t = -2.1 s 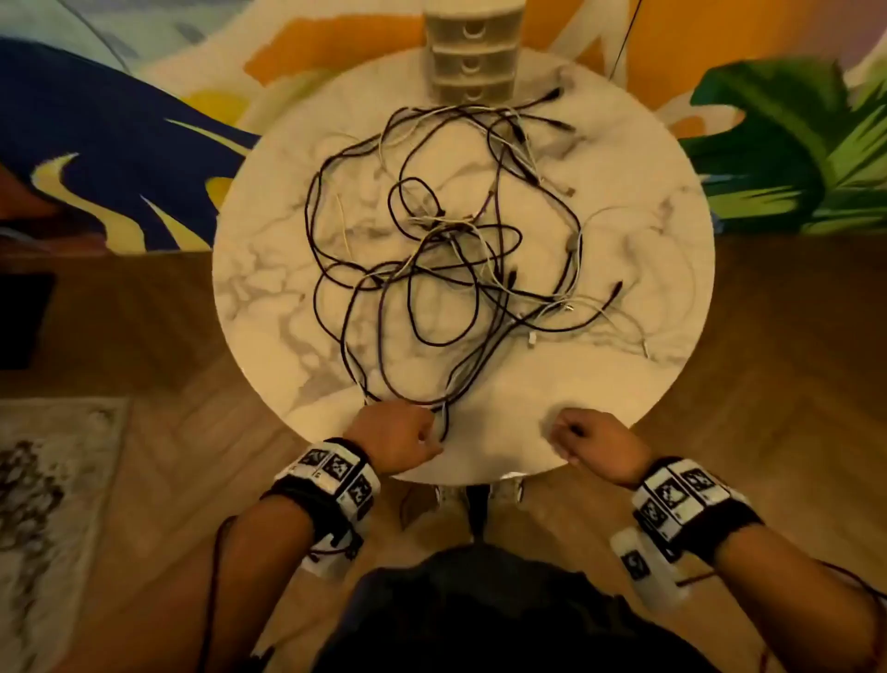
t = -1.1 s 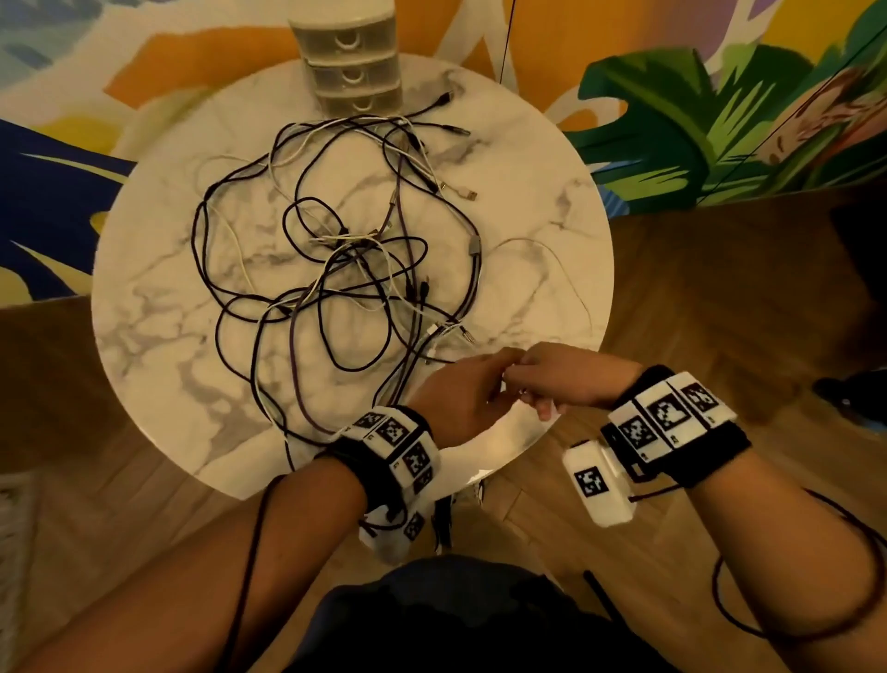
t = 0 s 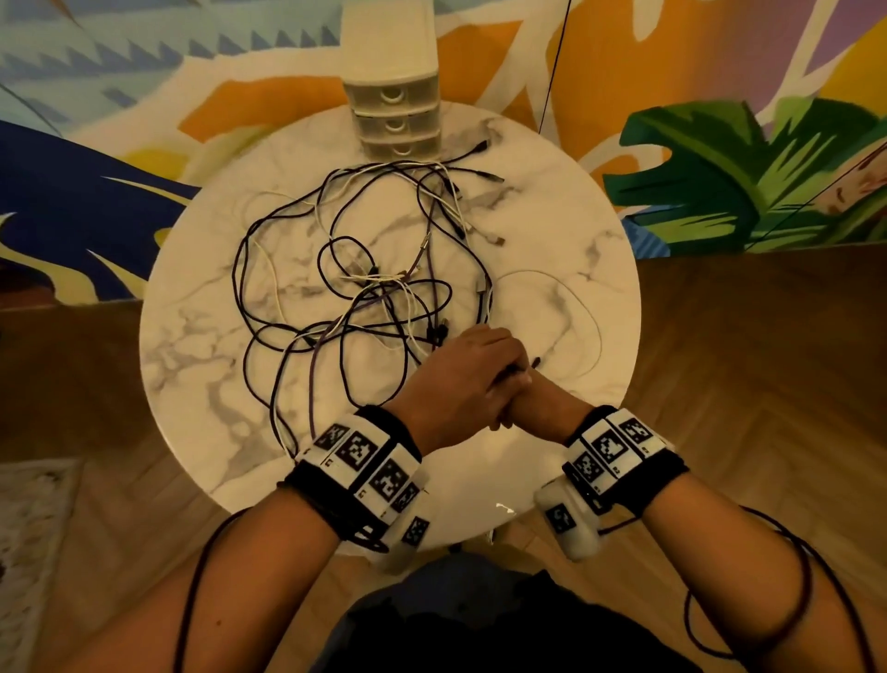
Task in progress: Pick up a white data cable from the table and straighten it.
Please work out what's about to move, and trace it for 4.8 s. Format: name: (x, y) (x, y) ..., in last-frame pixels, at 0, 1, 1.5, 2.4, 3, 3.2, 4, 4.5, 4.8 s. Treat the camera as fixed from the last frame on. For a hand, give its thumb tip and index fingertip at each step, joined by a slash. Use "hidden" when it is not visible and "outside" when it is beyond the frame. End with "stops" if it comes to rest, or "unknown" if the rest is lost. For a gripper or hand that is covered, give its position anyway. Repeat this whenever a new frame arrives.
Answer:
white data cable: (478, 364) (499, 352) (463, 357) (472, 335) (549, 316) (552, 306) (579, 292) (588, 295) (512, 301)
tangle of black cables: (367, 298) (362, 286) (365, 315) (372, 316) (407, 329) (416, 320) (399, 308) (386, 317) (366, 290)
left hand: (525, 372)/(521, 374) (408, 343)/(406, 340) (461, 381)/(472, 375) (462, 367)/(470, 344) (416, 267)/(402, 279) (428, 281)/(420, 283) (383, 228)/(382, 229) (336, 244)/(343, 238) (480, 327)/(488, 314)
right hand: (484, 401)/(483, 433) (616, 282)/(586, 341) (470, 334)/(448, 371) (486, 325)/(465, 367) (499, 347)/(487, 384) (501, 340)/(485, 365) (525, 328)/(521, 355) (545, 327)/(532, 356) (520, 291)/(520, 332)

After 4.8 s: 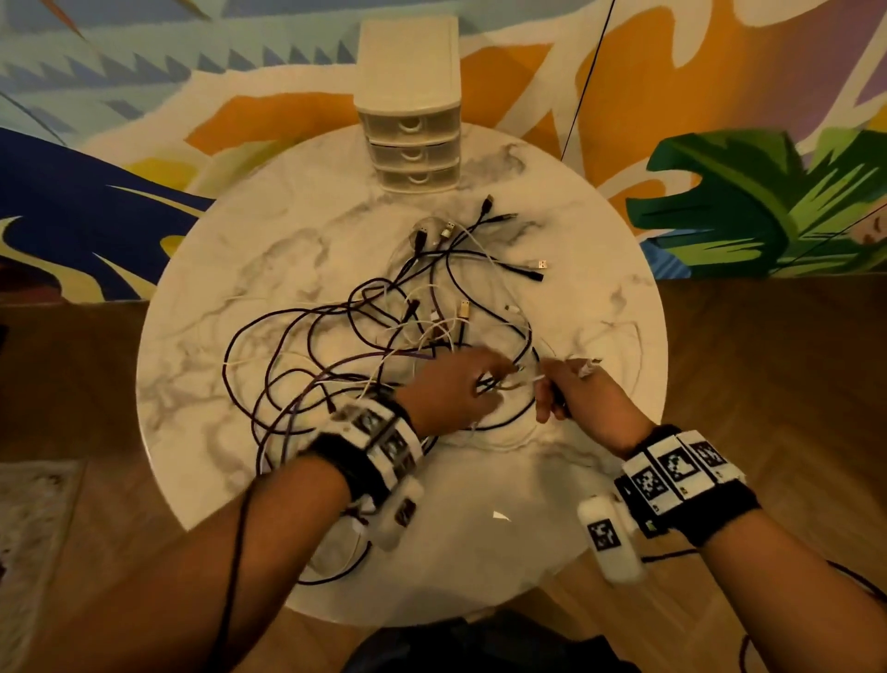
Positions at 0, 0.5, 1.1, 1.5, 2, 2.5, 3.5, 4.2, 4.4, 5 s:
white data cable: (534, 375) (613, 332) (543, 385) (591, 346) (545, 402) (656, 447) outside outside outside (752, 581)
tangle of black cables: (374, 347) (375, 351) (380, 366) (351, 352) (371, 354) stops
left hand: (496, 393)/(505, 376) (444, 364)/(440, 359) (482, 430)/(482, 399) (385, 417)/(399, 382) (490, 403)/(478, 408) (682, 355)/(700, 412) outside outside outside (681, 523)/(671, 504)
right hand: (542, 357)/(541, 408) (696, 306)/(647, 357) (508, 369)/(488, 394) (574, 356)/(540, 381) (571, 375)/(539, 403) (773, 356)/(716, 382) (803, 493)/(810, 538) (746, 550)/(747, 524) (817, 525)/(829, 523) (770, 464)/(723, 494)

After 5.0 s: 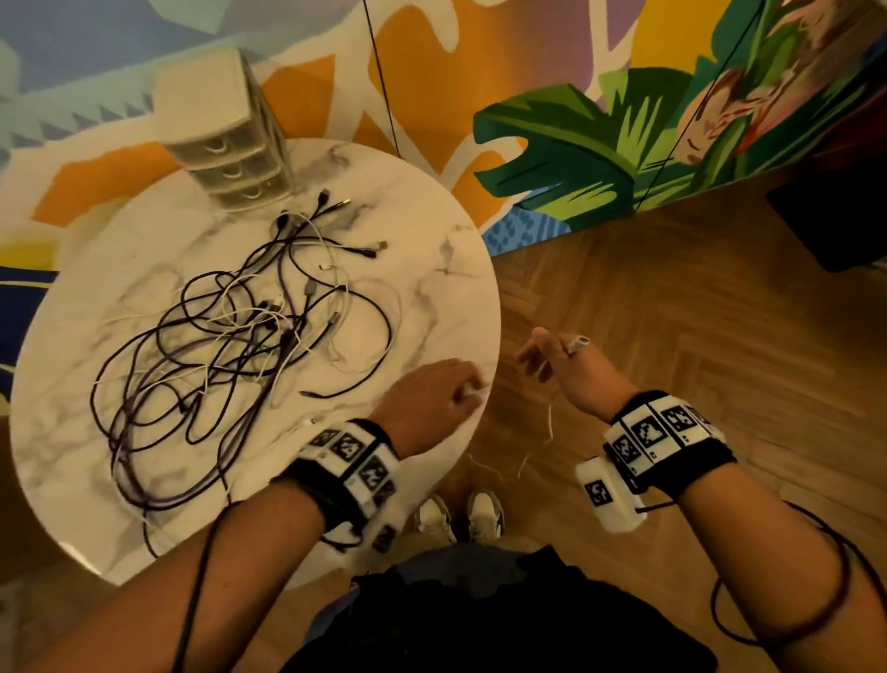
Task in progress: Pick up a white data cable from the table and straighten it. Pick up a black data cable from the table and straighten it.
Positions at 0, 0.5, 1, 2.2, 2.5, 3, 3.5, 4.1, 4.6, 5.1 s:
white data cable: (549, 423) (491, 421) (465, 409) (438, 409) (430, 403) (468, 395) (468, 356) (459, 354) (455, 359) (370, 336)
thin white data cable: (229, 368) (229, 368) (241, 444) (238, 437) (252, 426) (277, 473) (349, 422) (353, 413) (416, 385) (344, 354)
left hand: (481, 394)/(478, 385) (269, 416)/(262, 391) (293, 429)/(281, 428) (411, 355)/(413, 347) (375, 335)/(387, 328) (412, 445)/(423, 403) (444, 347)/(444, 345) (434, 350)/(439, 346) (359, 425)/(361, 436) (288, 340)/(286, 344)
right hand: (534, 326)/(518, 365) (474, 354)/(465, 390) (446, 347)/(440, 385) (398, 367)/(378, 376) (387, 361)/(370, 371) (453, 357)/(435, 370) (436, 381)/(425, 381) (405, 365)/(395, 369) (472, 262)/(462, 293) (314, 321)/(321, 396)

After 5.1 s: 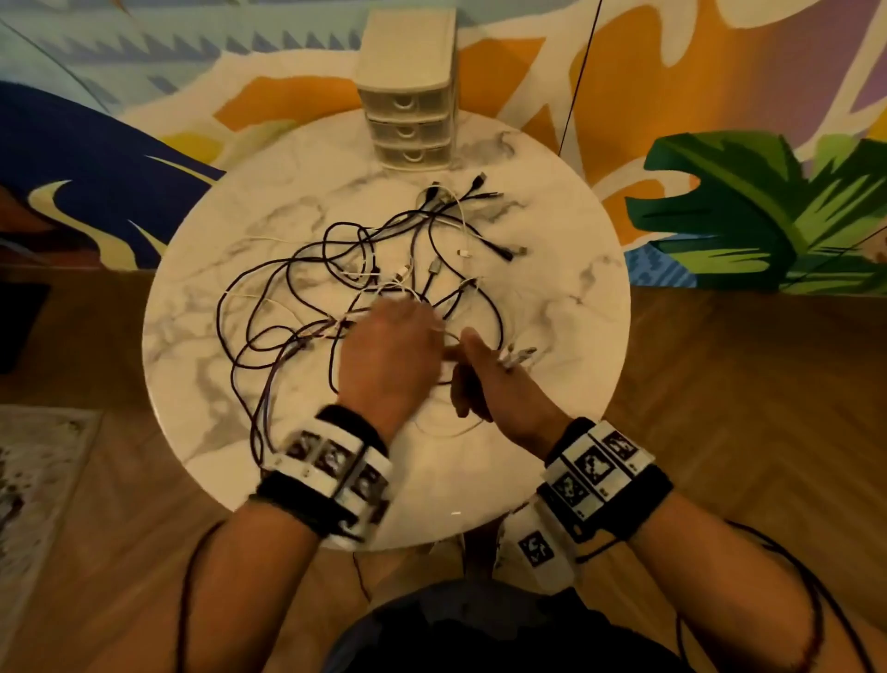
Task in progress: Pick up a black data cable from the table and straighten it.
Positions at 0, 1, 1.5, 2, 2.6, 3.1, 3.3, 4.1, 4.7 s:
white data cable: (513, 361) (613, 352) (478, 309) (483, 327) (523, 367) (538, 354) (510, 331) (497, 324) (471, 307)
thin white data cable: (450, 347) (525, 275) (411, 312) (404, 321) (428, 353) (438, 360) (422, 343) (415, 323) (410, 328)
tangle of black cables: (346, 305) (367, 314) (357, 313) (349, 316) (371, 322) (390, 313) (390, 313) (372, 324) (361, 319)
left hand: (427, 331)/(424, 333) (332, 294)/(332, 310) (378, 309)/(373, 314) (378, 314)/(371, 320) (390, 290)/(408, 282) (421, 275)/(419, 274) (431, 277)/(427, 275) (374, 252)/(366, 259) (422, 295)/(422, 301)
right hand: (467, 327)/(441, 399) (696, 232)/(620, 233) (435, 279)/(410, 312) (448, 294)/(415, 336) (482, 334)/(449, 368) (500, 319)/(465, 345) (474, 301)/(450, 295) (471, 304)/(457, 332) (424, 279)/(406, 289)

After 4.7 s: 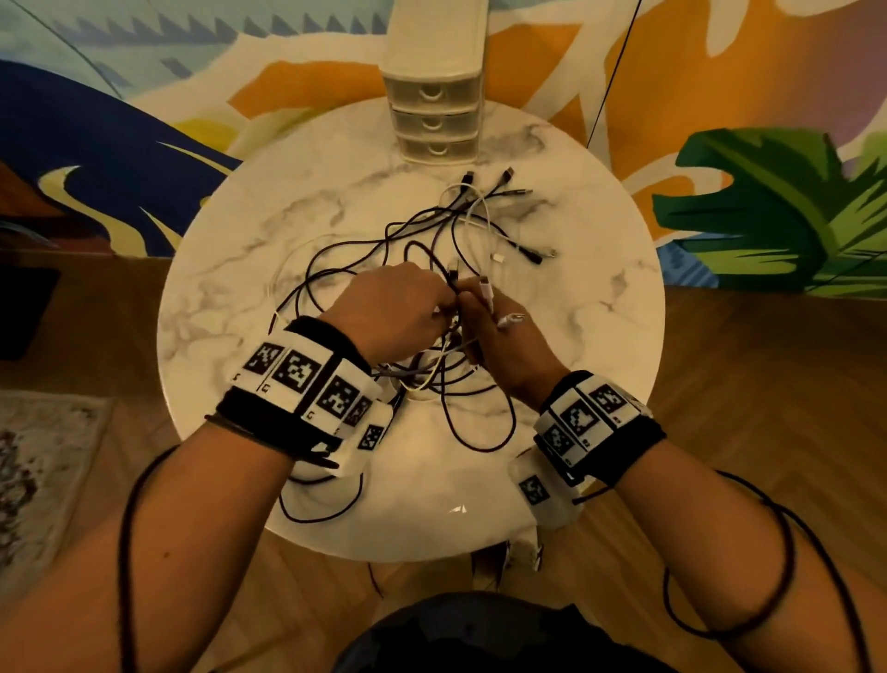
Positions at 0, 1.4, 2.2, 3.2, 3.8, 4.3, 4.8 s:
white data cable: (510, 321) (539, 326) (586, 318) (603, 365) (567, 360) (555, 347) (562, 342)
thin white data cable: (443, 340) (438, 292) (448, 275) (487, 335) (498, 372) (493, 316) (467, 366)
tangle of black cables: (395, 333) (394, 350) (429, 329) stops
left hand: (458, 306)/(456, 311) (359, 242)/(356, 246) (365, 224)/(373, 282) (487, 291)/(473, 293) (528, 322)/(517, 347) (464, 170)/(460, 209) (294, 215)/(303, 233)
right hand: (461, 289)/(441, 300) (513, 295)/(508, 323) (560, 299)/(548, 326) (567, 331)/(554, 390) (538, 329)/(535, 367) (540, 333)/(537, 359) (545, 333)/(545, 370)

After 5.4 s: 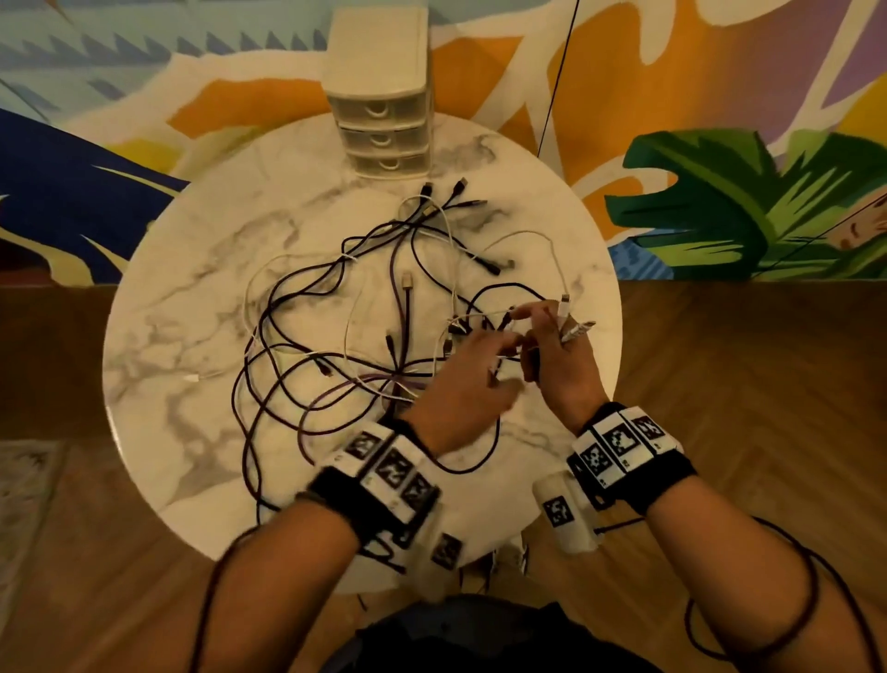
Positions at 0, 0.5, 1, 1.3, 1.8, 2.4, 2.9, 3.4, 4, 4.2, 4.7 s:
white data cable: (577, 330) (594, 387) (640, 359) (517, 324) (622, 361) (525, 333) (633, 378) (552, 337) (592, 399) (590, 395) (613, 387)
thin white data cable: (478, 354) (512, 306) (553, 305) (467, 330) (523, 275) (464, 343) (517, 274) (453, 359) (496, 395) (474, 329) (487, 315)
tangle of black cables: (381, 361) (389, 341) (390, 337) (383, 349) (377, 341) (354, 361) (375, 344) (369, 359) (375, 365) stops
left hand: (517, 373)/(524, 338) (456, 319)/(454, 324) (405, 262)/(416, 299) (474, 345)/(473, 344) (374, 305)/(376, 327) (491, 367)/(481, 377) (398, 325)/(397, 340) (420, 375)/(423, 387) (365, 343)/(369, 345) (304, 321)/(310, 331) (311, 334)/(306, 344)
right hand: (545, 307)/(517, 319) (602, 257)/(555, 267) (606, 326)/(588, 386) (474, 314)/(461, 360) (671, 220)/(635, 231) (478, 318)/(449, 344) (745, 217)/(651, 203) (512, 317)/(463, 350) (648, 270)/(569, 282) (644, 263)/(585, 294) (715, 275)/(665, 296)

